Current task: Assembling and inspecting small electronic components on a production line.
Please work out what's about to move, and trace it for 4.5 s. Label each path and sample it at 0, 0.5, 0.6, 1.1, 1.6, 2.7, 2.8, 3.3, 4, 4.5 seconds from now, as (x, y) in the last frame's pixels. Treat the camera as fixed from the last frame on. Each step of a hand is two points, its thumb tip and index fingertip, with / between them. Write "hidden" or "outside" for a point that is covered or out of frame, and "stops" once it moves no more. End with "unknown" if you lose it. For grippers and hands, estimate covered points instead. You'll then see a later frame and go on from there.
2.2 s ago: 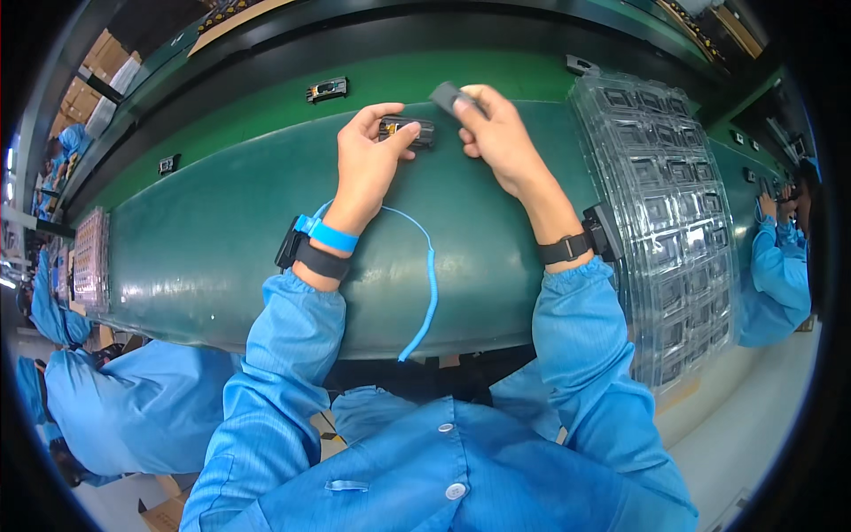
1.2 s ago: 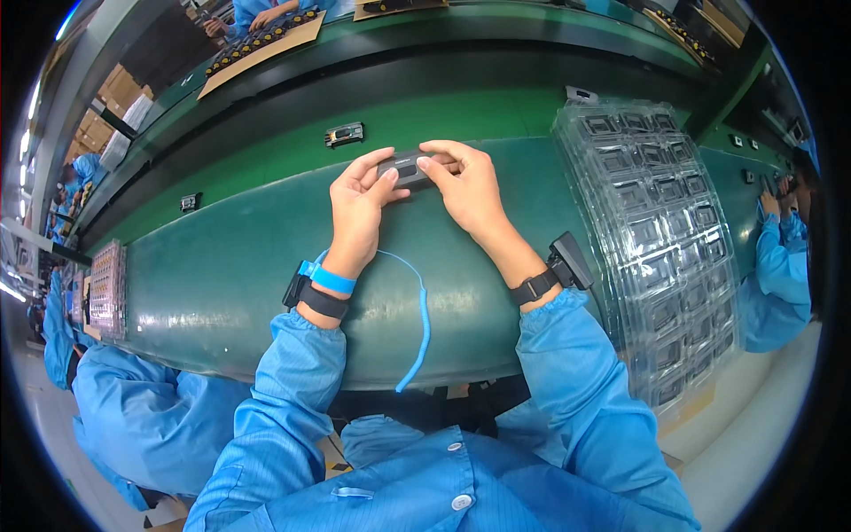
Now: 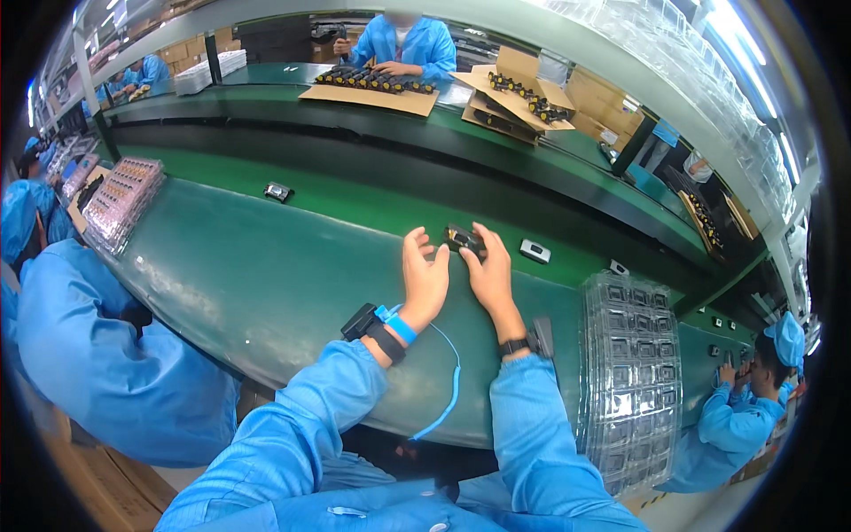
small black electronic device body: (464, 241) (485, 274) (486, 274) (500, 276) (509, 296) (506, 297) (503, 296) (497, 294) (502, 287) (523, 288)
gray device cover with window: hidden hidden hidden hidden hidden (658, 400) (661, 396) (656, 394) (521, 278) (536, 281)
left hand: (445, 248)/(427, 229) (475, 266)/(475, 255) (475, 269)/(475, 257) (483, 272)/(480, 258) (475, 272)/(473, 259) (473, 270)/(471, 255) (473, 271)/(470, 256) (473, 271)/(470, 258) (467, 252)/(475, 261) (474, 266)/(478, 262)
right hand: (465, 252)/(474, 226) (490, 273)/(489, 259) (488, 272)/(487, 258) (486, 272)/(487, 263) (493, 447)/(499, 426) (654, 395)/(660, 397) (655, 395)/(665, 391) (658, 401)/(663, 393) (496, 274)/(496, 258) (488, 277)/(488, 264)

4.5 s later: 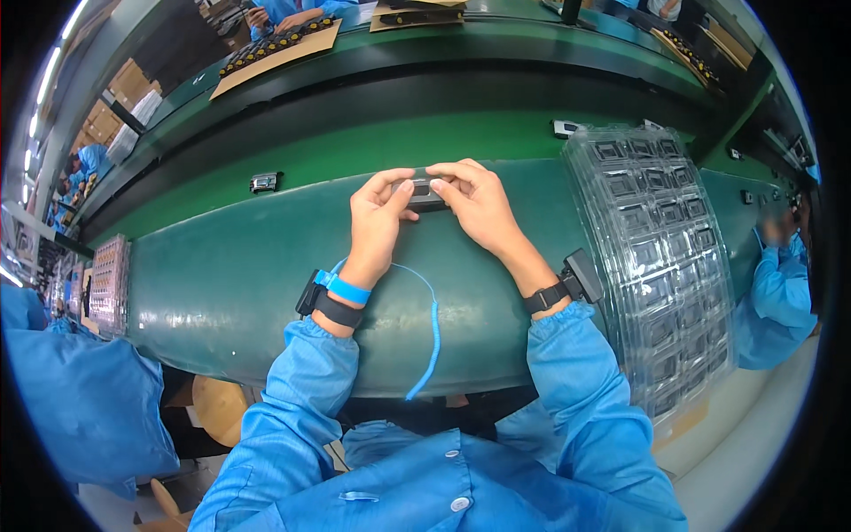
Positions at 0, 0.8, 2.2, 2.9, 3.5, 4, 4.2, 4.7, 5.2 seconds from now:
small black electronic device body: (424, 199) (435, 178) (524, 146) stops
gray device cover with window: (424, 186) (435, 170) (524, 141) stops
small black electronic device body: (265, 182) (265, 182) (407, 171) (410, 173) (410, 174) (419, 180) (404, 184) (413, 181) (411, 184)
left hand: (411, 183)/(417, 175) (414, 181)/(400, 152) (429, 180)/(402, 151) (408, 170)/(405, 155) (412, 171)/(408, 156) (421, 172)/(416, 157) (411, 175)/(407, 162) (419, 173)/(415, 159) (426, 171)/(421, 157)
right hand: (435, 187)/(431, 173) (458, 166)/(457, 141) (425, 165)/(413, 156) (426, 170)/(417, 157) (422, 174)/(417, 159) (440, 193)/(431, 171) (451, 300)/(449, 275) (721, 267)/(718, 251) (721, 249)/(720, 240)

